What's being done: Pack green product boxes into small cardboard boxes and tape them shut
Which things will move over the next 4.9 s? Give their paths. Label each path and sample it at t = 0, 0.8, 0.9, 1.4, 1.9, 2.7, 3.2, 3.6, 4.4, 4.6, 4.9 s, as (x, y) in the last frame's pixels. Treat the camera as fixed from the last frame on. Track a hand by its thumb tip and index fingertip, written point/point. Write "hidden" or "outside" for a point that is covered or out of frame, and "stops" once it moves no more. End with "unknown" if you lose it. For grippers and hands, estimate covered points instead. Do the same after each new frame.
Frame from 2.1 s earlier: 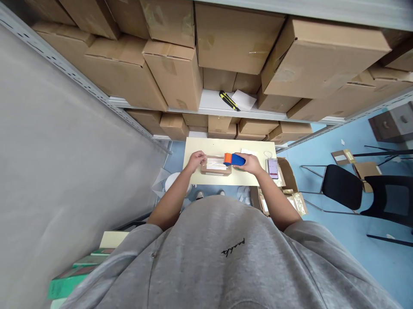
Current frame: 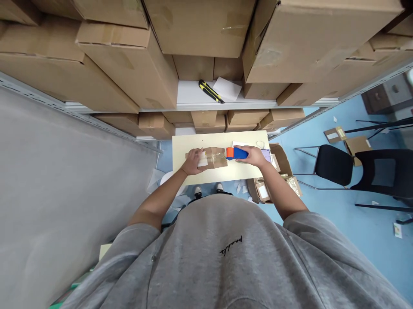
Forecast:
small cardboard box with white label: (211, 158) (203, 162) (203, 163) (200, 162) (205, 160) (203, 162) (205, 161) (203, 160) (218, 159) (210, 159) (205, 161)
blue and orange tape dispenser: (237, 154) (211, 158) (211, 157) (229, 155) (235, 154) (226, 158) (229, 154) (234, 157) (233, 154) stops
left hand: (206, 170)/(203, 149) (202, 176)/(190, 152) (204, 177)/(195, 151) (201, 173)/(197, 149) (213, 170)/(217, 148) (193, 175)/(190, 158) (210, 171)/(207, 151) (204, 170)/(205, 152) (215, 169)/(213, 147) (205, 171)/(202, 150) (200, 173)/(196, 152)
right hand: (236, 160)/(235, 146) (214, 164)/(209, 149) (213, 164)/(209, 149) (228, 162)/(226, 149) (234, 160)/(233, 146) (227, 163)/(225, 151) (231, 161)/(227, 147) (236, 163)/(232, 151) (236, 160)/(231, 145) (234, 160)/(229, 146) (234, 162)/(229, 148)

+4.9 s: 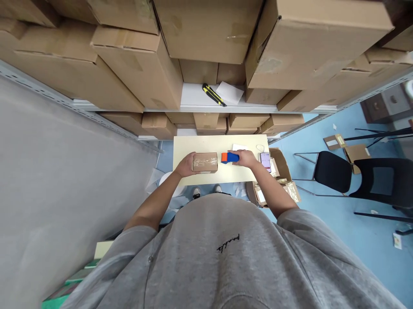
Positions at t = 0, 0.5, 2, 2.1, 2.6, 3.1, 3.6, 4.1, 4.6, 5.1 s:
blue and orange tape dispenser: (230, 157) (234, 158) (232, 160) (234, 160) (229, 166) (237, 162) (235, 169) stops
left hand: (200, 173)/(197, 153) (200, 173)/(198, 153) (212, 169)/(211, 157) (207, 170)/(205, 157) (196, 171)/(194, 160) (197, 171)/(194, 161) (204, 165)/(203, 158) (232, 154)/(237, 148) (233, 152)/(235, 151) (231, 151)/(232, 152)
right hand: (234, 164)/(229, 150) (237, 165)/(233, 151) (233, 166)/(236, 156) (233, 165)/(239, 156) (231, 171)/(232, 161) (235, 170)/(235, 160) (241, 161)/(243, 152) (242, 155)/(242, 145) (237, 155)/(238, 146) (241, 151)/(238, 148)

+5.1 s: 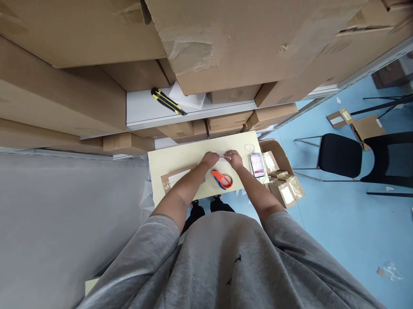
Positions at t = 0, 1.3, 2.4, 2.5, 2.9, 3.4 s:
white label sheet: (221, 155) (217, 154) (218, 159) (218, 159) (219, 155) (199, 156)
left hand: (215, 160)/(217, 160) (213, 155)/(214, 156) (215, 154)/(216, 157) (214, 153)/(215, 157) (207, 150)/(208, 153) (194, 153)/(192, 152)
right hand: (226, 158)/(223, 154) (222, 155)/(219, 146) (222, 154)/(219, 150) (221, 153)/(219, 150) (227, 151)/(224, 150) (206, 156)/(203, 152)

